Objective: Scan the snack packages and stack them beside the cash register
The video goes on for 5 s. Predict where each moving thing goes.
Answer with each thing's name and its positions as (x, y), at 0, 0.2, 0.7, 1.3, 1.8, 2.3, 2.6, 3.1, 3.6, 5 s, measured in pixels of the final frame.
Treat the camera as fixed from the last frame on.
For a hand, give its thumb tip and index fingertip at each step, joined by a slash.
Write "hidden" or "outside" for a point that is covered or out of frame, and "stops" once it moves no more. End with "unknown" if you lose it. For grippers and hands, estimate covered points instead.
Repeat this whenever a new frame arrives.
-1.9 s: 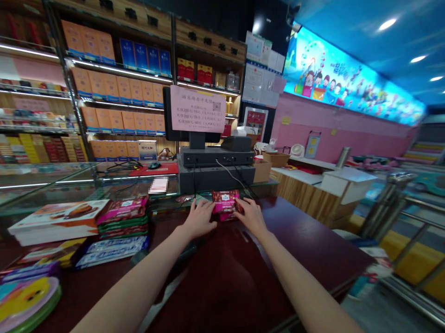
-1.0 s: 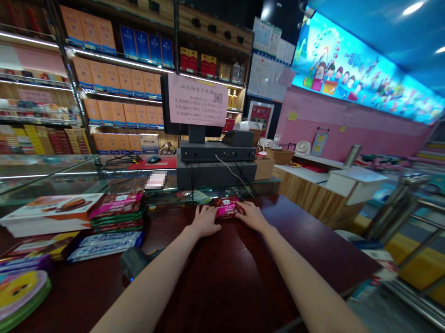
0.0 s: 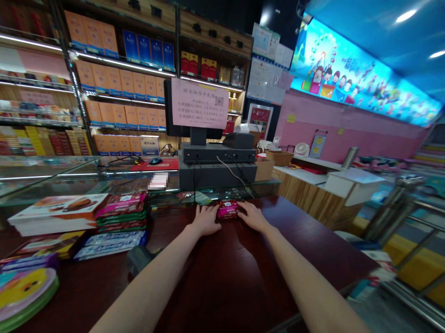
pink and brown snack packet: (124, 203) (124, 203) (124, 203) (124, 203) (124, 203) (124, 203) (123, 203) (129, 207) (130, 208) (153, 207)
left hand: (221, 227)/(220, 206) (215, 224)/(216, 205) (183, 219)/(190, 204) (138, 220)/(146, 204) (109, 221)/(114, 202) (107, 225)/(109, 206) (106, 228)/(108, 207) (119, 224)/(111, 206) (120, 224)/(117, 209) (130, 228)/(134, 208)
right hand: (239, 213)/(237, 203) (237, 214)/(231, 203) (214, 212)/(208, 202) (182, 214)/(174, 205) (158, 215)/(149, 204) (147, 212)/(137, 201) (148, 211)/(138, 202) (147, 219)/(147, 206) (145, 216)/(144, 206) (173, 219)/(167, 205)

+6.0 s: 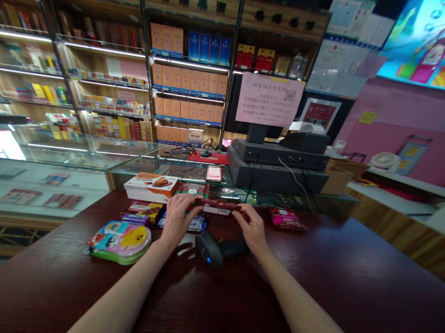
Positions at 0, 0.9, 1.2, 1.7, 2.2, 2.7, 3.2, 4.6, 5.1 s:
pink and brown snack packet: (217, 207) (221, 206) (220, 207) (213, 203) (209, 204) (208, 204) (207, 204) (192, 196) (192, 196)
black handheld barcode scanner: (219, 250) (219, 250) (219, 250) (219, 250) (219, 250) (219, 250) (219, 250) (215, 232) (218, 220)
left hand: (200, 206)/(198, 203) (210, 218)/(208, 189) (208, 222)/(209, 190) (204, 216)/(202, 187) (201, 214)/(201, 187) (199, 215)/(202, 189) (196, 214)/(202, 188) (183, 207)/(185, 183) (181, 207)/(186, 183)
right hand: (235, 211)/(234, 213) (238, 203)/(239, 206) (238, 202)/(241, 198) (225, 219)/(227, 195) (222, 220)/(223, 196) (222, 220)/(223, 197) (223, 220)/(224, 198) (229, 242)/(215, 216) (228, 232)/(224, 203)

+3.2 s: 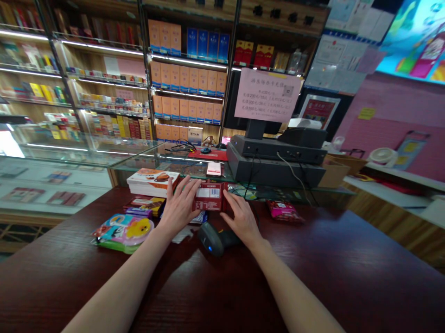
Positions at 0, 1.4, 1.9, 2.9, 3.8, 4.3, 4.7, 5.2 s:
pink and brown snack packet: (207, 196) (193, 189) (193, 189) (195, 190) (207, 193) (216, 199) (216, 197) (218, 194)
black handheld barcode scanner: (218, 240) (215, 223) (218, 211) (212, 232) (216, 232) stops
left hand: (197, 206)/(202, 181) (185, 200)/(186, 176) (182, 200)/(187, 177) (185, 201)/(188, 176) (195, 203)/(200, 178) (202, 208)/(210, 184) (203, 205)/(207, 181) (201, 199)/(203, 179)
right hand: (224, 212)/(224, 190) (229, 232)/(216, 208) (228, 223)/(223, 195) (225, 243)/(213, 210) (228, 210)/(225, 199) (228, 205)/(232, 205) (229, 203)/(233, 204) (232, 201)/(235, 204)

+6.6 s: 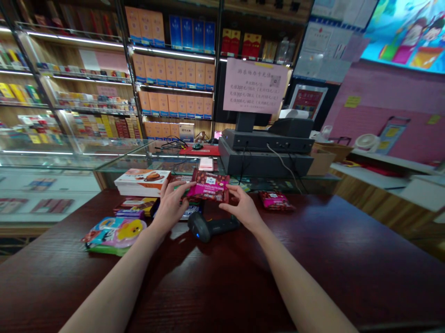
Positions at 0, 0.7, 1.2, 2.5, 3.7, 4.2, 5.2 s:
pink and brown snack packet: (209, 186) (225, 185) (256, 184) (275, 194) (274, 195) (277, 196) (277, 196)
left hand: (185, 198)/(194, 183) (206, 199)/(213, 185) (240, 196)/(247, 185) (266, 204)/(269, 196) (256, 202)/(257, 193) (222, 192)/(226, 187) (179, 190)/(181, 181)
right hand: (220, 205)/(224, 188) (238, 202)/(239, 184) (268, 201)/(269, 185) (290, 205)/(285, 193) (282, 202)/(276, 188) (249, 200)/(242, 187) (203, 196)/(196, 182)

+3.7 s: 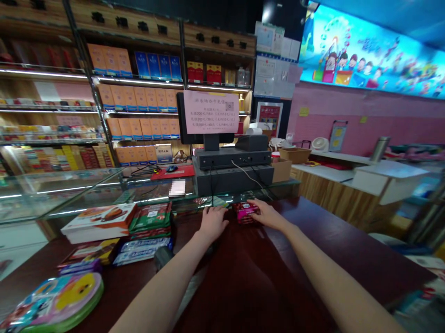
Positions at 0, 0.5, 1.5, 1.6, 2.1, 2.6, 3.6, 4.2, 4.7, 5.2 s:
green and brown snack packet: (152, 216) (152, 216) (157, 216) (157, 217) (157, 217) (167, 219) (169, 215) (172, 211) (173, 210) (174, 218)
left hand: (227, 221)/(229, 211) (192, 217)/(196, 210) (144, 225)/(147, 214) (142, 227)/(146, 215) (145, 230)/(146, 217) (149, 235)/(157, 220) (149, 233)/(153, 215) (151, 231)/(146, 211) (149, 230)/(147, 212) (151, 232)/(155, 223)
right hand: (253, 215)/(247, 201) (221, 220)/(213, 207) (171, 225)/(164, 212) (170, 227)/(161, 213) (173, 228)/(163, 213) (181, 228)/(175, 216) (183, 228)/(176, 215) (185, 224)/(179, 212) (184, 224)/(180, 213) (188, 221)/(182, 217)

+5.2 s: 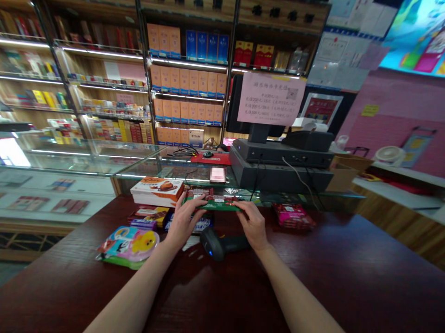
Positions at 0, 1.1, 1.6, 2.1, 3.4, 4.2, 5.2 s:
green and brown snack packet: (219, 203) (220, 204) (216, 206) (213, 208) (200, 203) stops
black handheld barcode scanner: (220, 244) (220, 244) (220, 244) (220, 244) (220, 244) (221, 244) (232, 222)
left hand: (204, 210)/(206, 204) (207, 214)/(204, 189) (208, 218)/(206, 188) (205, 217)/(204, 190) (195, 213)/(192, 187) (192, 212)/(190, 187) (191, 210)/(190, 187)
right hand: (238, 210)/(232, 204) (237, 201)/(237, 201) (231, 203)/(232, 203) (229, 204)/(230, 205) (238, 232)/(234, 219) (232, 253)/(223, 230) (242, 235)/(239, 207)

